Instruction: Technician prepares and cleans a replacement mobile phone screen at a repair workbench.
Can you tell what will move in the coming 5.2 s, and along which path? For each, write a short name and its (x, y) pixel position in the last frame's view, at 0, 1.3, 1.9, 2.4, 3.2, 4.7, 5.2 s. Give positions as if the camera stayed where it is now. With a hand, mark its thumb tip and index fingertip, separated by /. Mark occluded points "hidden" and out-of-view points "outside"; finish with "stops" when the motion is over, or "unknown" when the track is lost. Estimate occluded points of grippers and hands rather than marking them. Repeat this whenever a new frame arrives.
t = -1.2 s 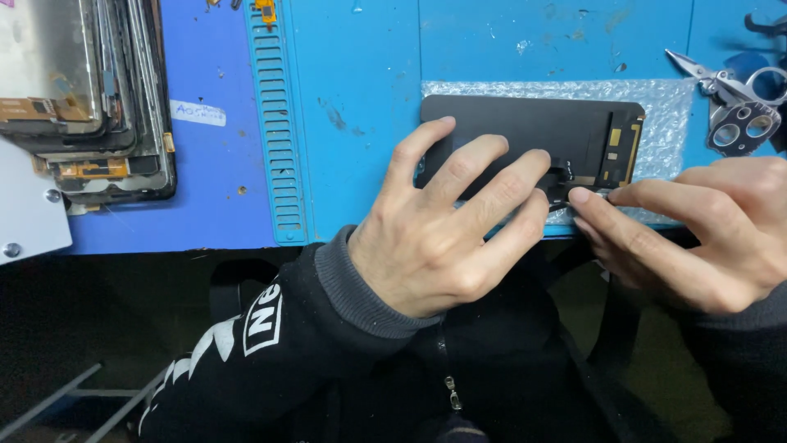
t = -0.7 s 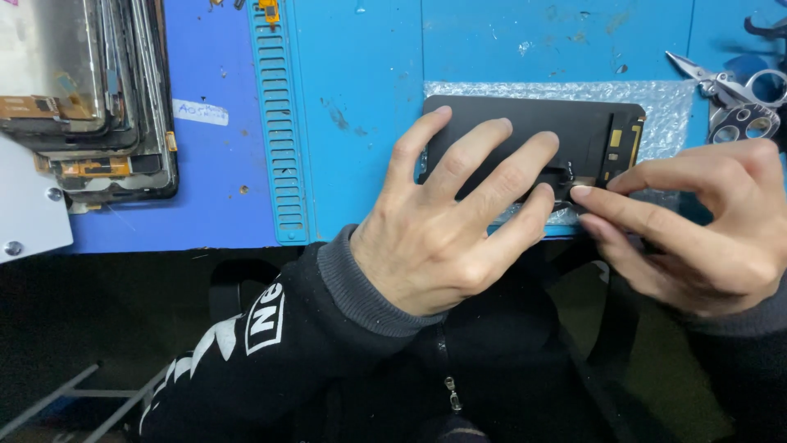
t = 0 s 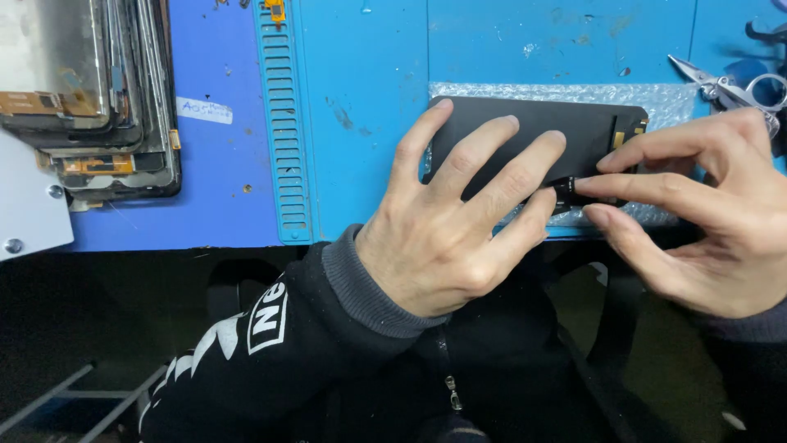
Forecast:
left hand: (531, 224)/(537, 196) (529, 228)/(529, 225) (542, 203)/(541, 208) (565, 189)/(554, 187) (535, 182)/(551, 177) (572, 235)/(632, 205) unknown
right hand: (601, 210)/(593, 180) (623, 244)/(576, 200) (628, 243)/(581, 202) (622, 257)/(583, 204) (613, 235)/(579, 207) outside unknown

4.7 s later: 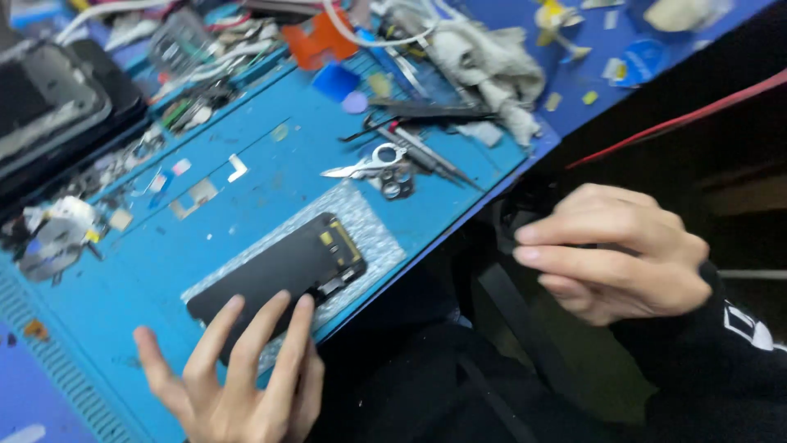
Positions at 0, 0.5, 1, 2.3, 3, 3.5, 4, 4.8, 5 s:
roll of cream masking tape: hidden hidden hidden (457, 386) (414, 378) (409, 368) (408, 364) (401, 374) (397, 374)

